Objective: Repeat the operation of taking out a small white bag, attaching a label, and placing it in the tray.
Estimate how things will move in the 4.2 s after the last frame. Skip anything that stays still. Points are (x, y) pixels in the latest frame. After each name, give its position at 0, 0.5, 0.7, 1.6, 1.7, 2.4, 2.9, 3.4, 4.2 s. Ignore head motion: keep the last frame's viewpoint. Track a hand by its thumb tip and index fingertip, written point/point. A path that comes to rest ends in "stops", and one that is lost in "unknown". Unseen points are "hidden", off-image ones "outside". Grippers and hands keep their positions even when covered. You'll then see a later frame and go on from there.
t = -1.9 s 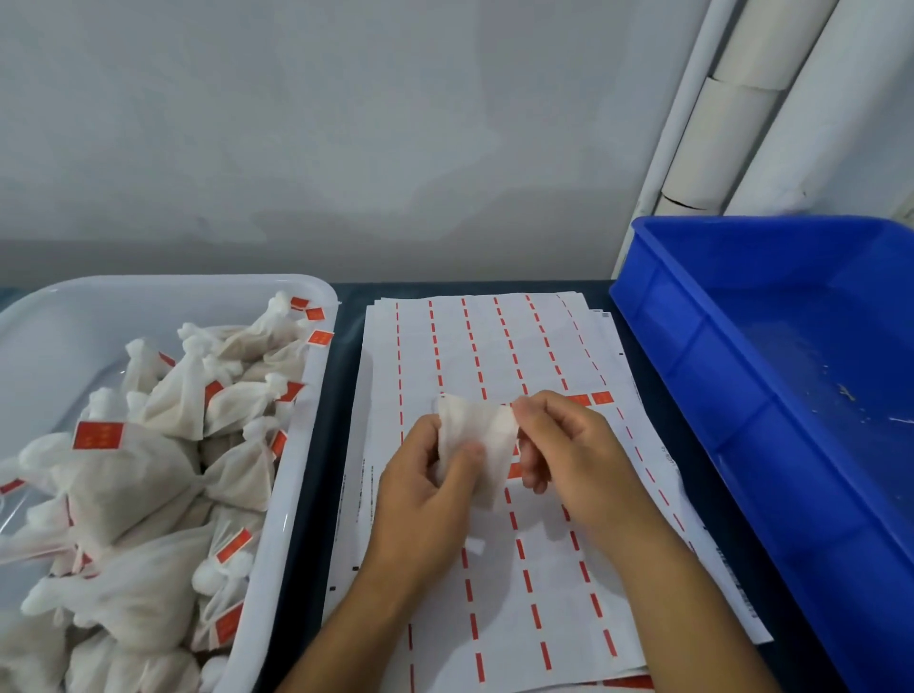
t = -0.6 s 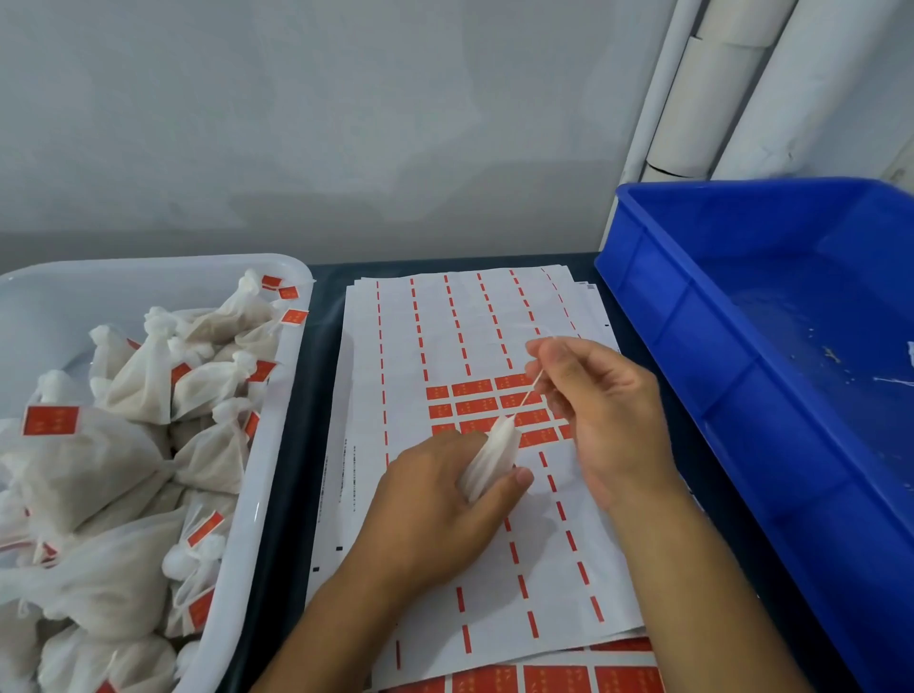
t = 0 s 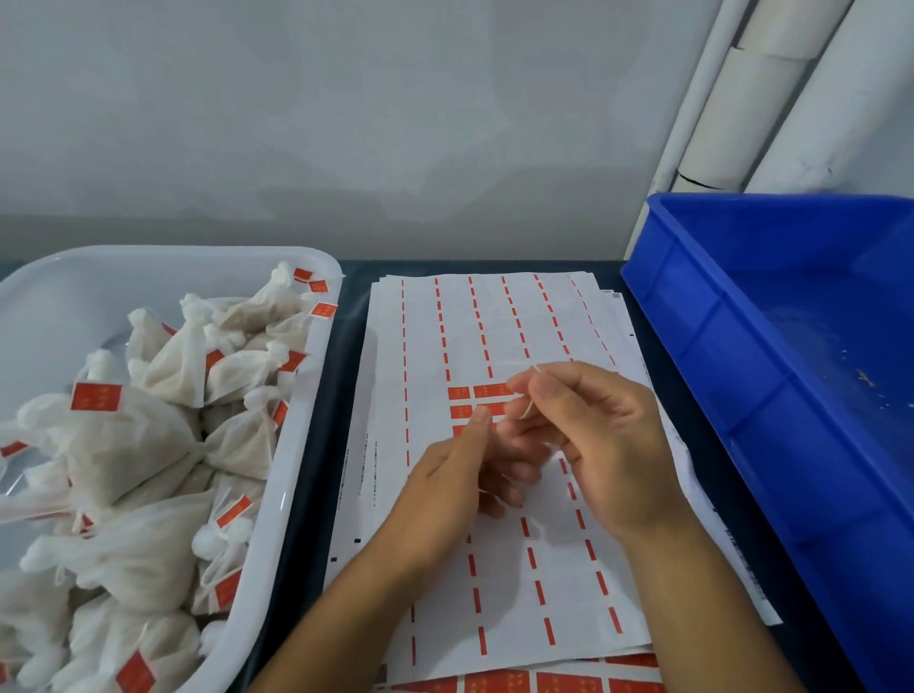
small white drawstring bag: (466, 422) (433, 396) (411, 400) (526, 440) (529, 441) (475, 456) (460, 450) (511, 483) (462, 463)
left hand: (481, 407)/(538, 455) (432, 396)/(473, 410) (421, 400)/(464, 398) (502, 447)/(529, 440) (500, 443)/(544, 439) (454, 415)/(487, 460) (451, 410)/(485, 454) (507, 435)/(521, 467) (452, 427)/(491, 474)
right hand: (541, 377)/(512, 381) (448, 456)/(438, 460) (459, 437)/(450, 444) (474, 434)/(456, 430) (479, 428)/(458, 418) (483, 448)/(476, 439) (469, 443)/(467, 436) (481, 422)/(476, 425) (474, 466)/(470, 445)

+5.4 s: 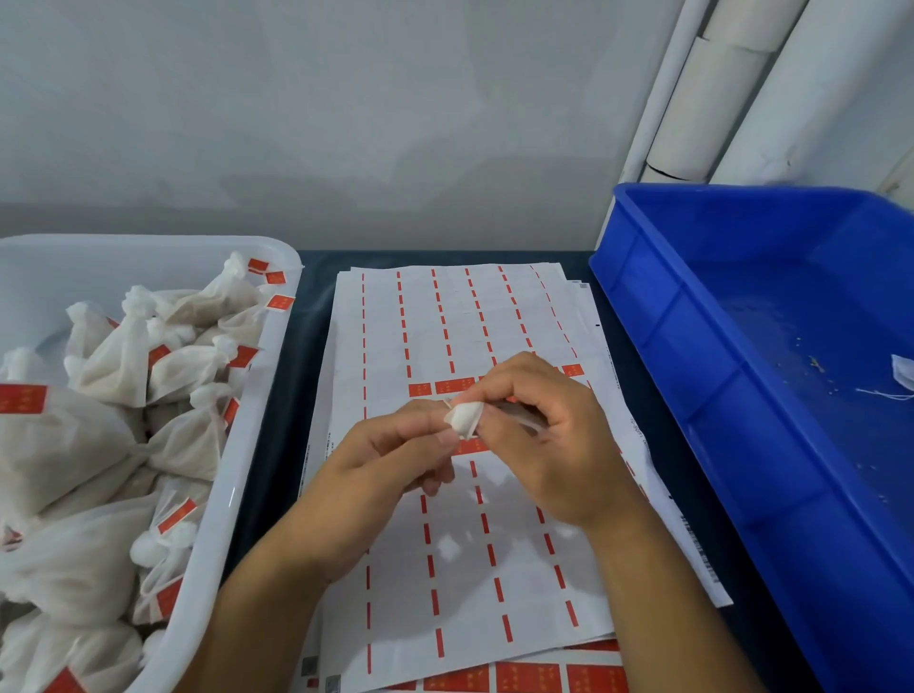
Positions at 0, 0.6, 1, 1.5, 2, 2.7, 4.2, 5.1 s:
small white drawstring bag: (478, 419) (471, 423) (466, 420) (475, 453) (475, 439) (468, 439) (446, 416) (460, 427)
left hand: (453, 431)/(480, 440) (463, 431)/(466, 422) (450, 407)/(456, 407) (452, 416)/(460, 429) (452, 410)/(449, 423) (451, 419)/(438, 401) (435, 412)/(455, 437) (443, 399)/(445, 412)
right hand: (472, 410)/(461, 408) (475, 397)/(451, 398) (459, 387)/(445, 389) (473, 412)/(444, 421) (463, 392)/(444, 410) (455, 393)/(439, 405) (451, 418)/(445, 398) (454, 404)/(446, 378)

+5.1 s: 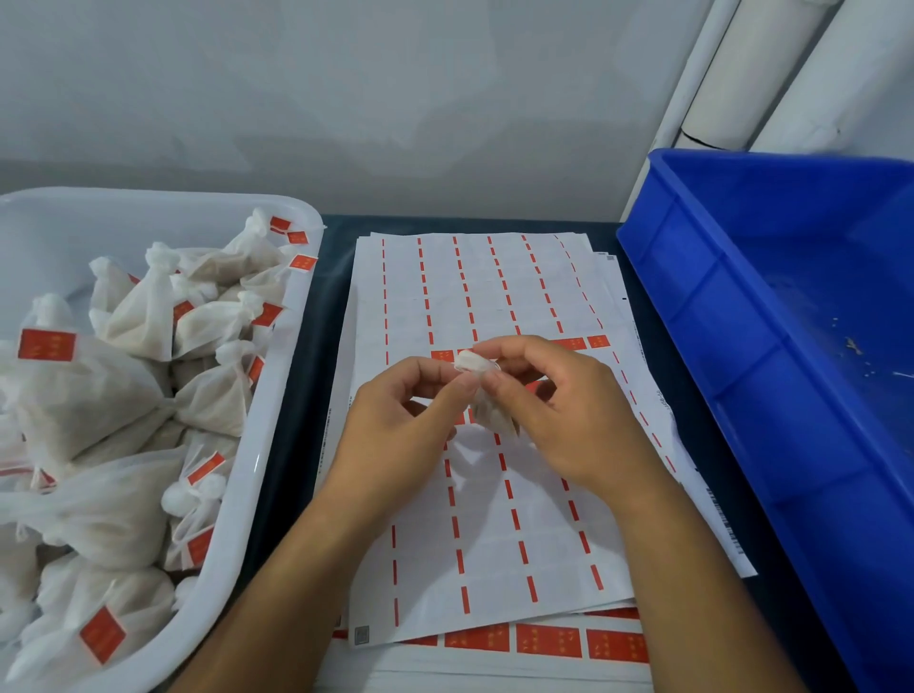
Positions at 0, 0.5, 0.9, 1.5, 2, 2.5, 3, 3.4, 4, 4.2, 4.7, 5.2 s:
small white drawstring bag: (487, 393) (490, 406) (460, 447) (458, 366) (467, 399) (478, 436) (460, 419) (480, 412) (495, 388) (495, 386) (501, 396) (499, 406)
left hand: (470, 364)/(471, 378) (466, 373)/(489, 393) (466, 385)/(513, 401) (447, 385)/(454, 429) (493, 403)/(521, 449) (462, 380)/(499, 430) (434, 352)/(476, 379) (433, 359)/(475, 400) (486, 384)/(503, 381) (485, 377)/(483, 370) (468, 361)/(484, 373) (477, 377)/(460, 370)
right hand: (482, 370)/(474, 343) (518, 339)/(512, 321) (467, 410)/(448, 396) (515, 347)/(504, 333) (475, 376)/(459, 348) (478, 411)/(468, 399) (472, 409)/(452, 382) (475, 413)/(462, 383) (502, 363)/(481, 360) (495, 353)/(476, 353) (491, 355)/(465, 368) (481, 361)/(460, 373)

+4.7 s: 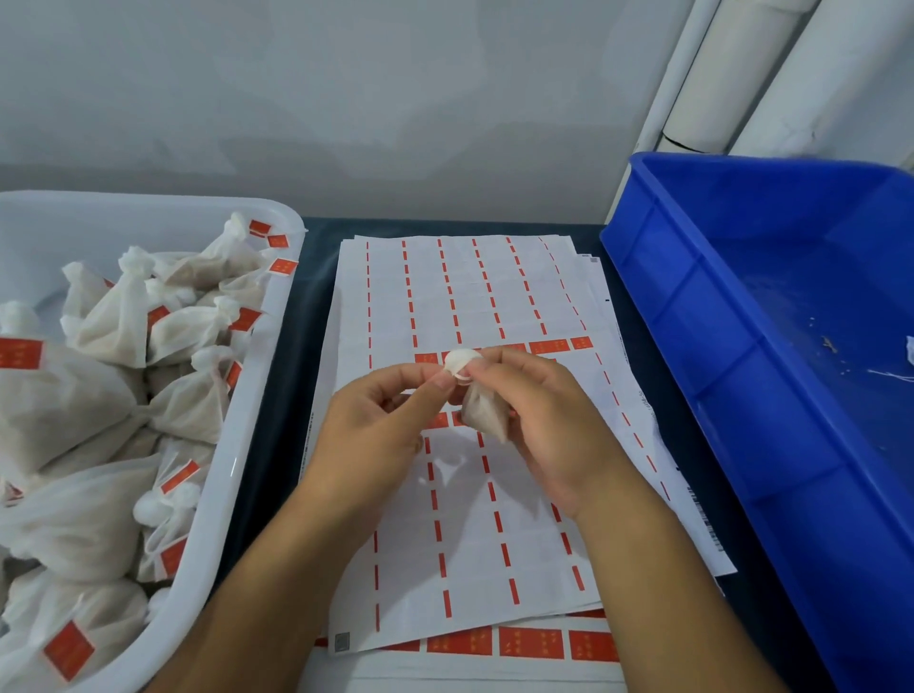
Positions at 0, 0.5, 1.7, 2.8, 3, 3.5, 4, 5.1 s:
small white drawstring bag: (481, 400) (477, 410) (473, 413) (541, 366) (543, 367) (544, 365) (533, 349) (524, 334)
white sheet of red labels: (484, 404) (484, 404) (484, 404) (484, 404) (484, 404) (489, 401) (499, 409) (516, 397)
left hand: (448, 365)/(464, 377) (458, 381)/(440, 374) (407, 382)/(398, 400) (397, 375)/(357, 336) (400, 401)/(358, 353) (436, 406)/(385, 325) (443, 407)/(421, 358) (454, 414)/(449, 387)
right hand: (471, 359)/(446, 372) (462, 364)/(441, 377) (439, 399)/(459, 360) (543, 317)/(553, 322) (549, 329)/(561, 327) (548, 330)/(560, 330) (531, 334)/(551, 327) (450, 416)/(463, 393)

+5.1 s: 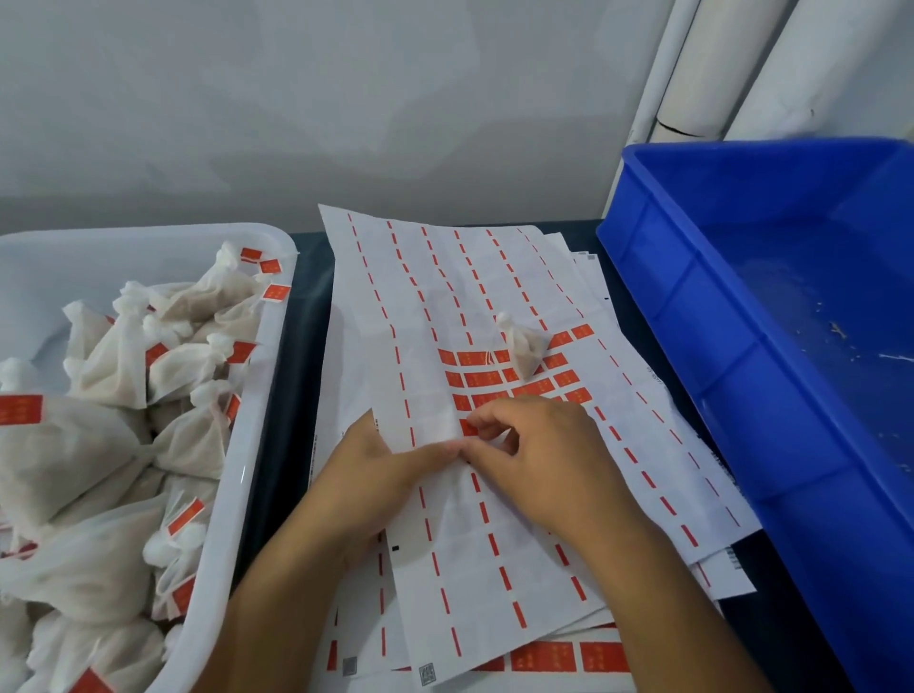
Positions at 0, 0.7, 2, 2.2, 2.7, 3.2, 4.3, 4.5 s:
small white drawstring bag: (524, 347) (524, 347) (524, 347) (542, 355) (513, 339) (514, 422) (466, 460) (470, 464)
white sheet of red labels: (517, 407) (514, 411) (485, 408) stops
red sticker label: (470, 426) (473, 428) (558, 330) (577, 321) (585, 325) (559, 334) (467, 402) (470, 412)
left hand: (455, 430)/(449, 402) (464, 428)/(446, 384) (489, 384)/(456, 311) (532, 334)/(508, 277) (509, 325)/(509, 301) (487, 383)/(504, 354) (469, 389)/(450, 357) (473, 395)/(456, 357)
right hand: (451, 432)/(464, 406) (465, 428)/(471, 427) (590, 331)/(565, 334) (602, 326)/(580, 327) (581, 336)/(579, 332) (557, 345)/(558, 339) (477, 396)/(481, 378) (472, 402)/(489, 384)

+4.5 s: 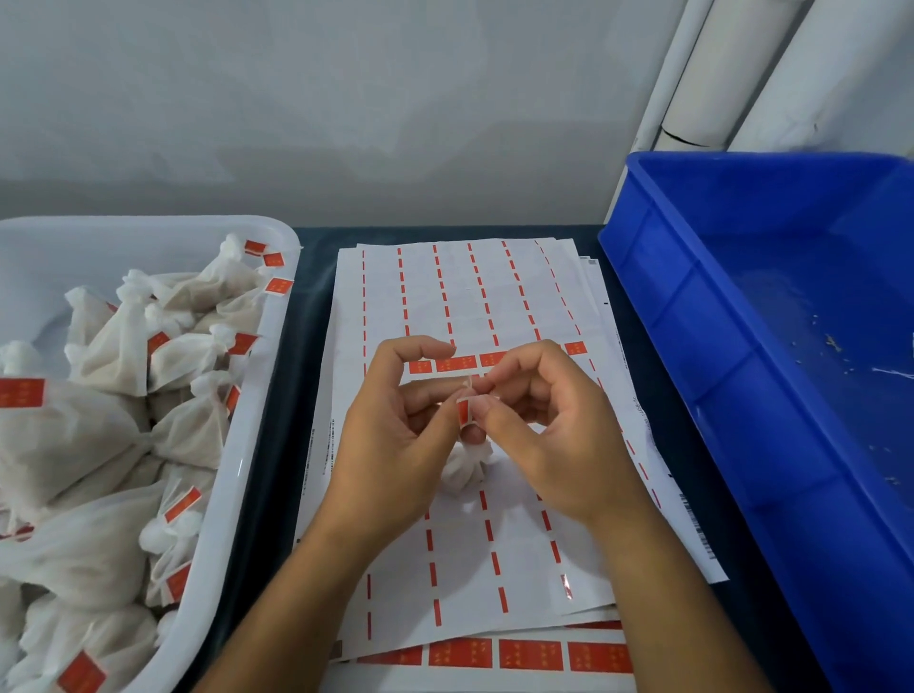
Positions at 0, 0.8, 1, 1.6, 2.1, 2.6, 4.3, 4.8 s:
small white drawstring bag: (466, 462) (462, 465) (457, 464) (474, 467) (485, 466) hidden (359, 381) (120, 501)
red sticker label: (467, 410) (465, 397) (462, 397) (467, 397) (488, 372) (477, 362) (326, 234) outside
left hand: (470, 394)/(454, 355) (451, 383)/(458, 351) (447, 382)/(459, 338) (474, 398)/(462, 332) (492, 413)/(471, 342) (483, 387)/(473, 365) (455, 393)/(419, 361) unknown
right hand: (469, 401)/(487, 383) (472, 387)/(485, 377) (474, 388)/(491, 374) (477, 397)/(477, 378) (507, 364)/(510, 361) (496, 364)/(513, 355) (327, 244)/(307, 245) (14, 337)/(27, 350)

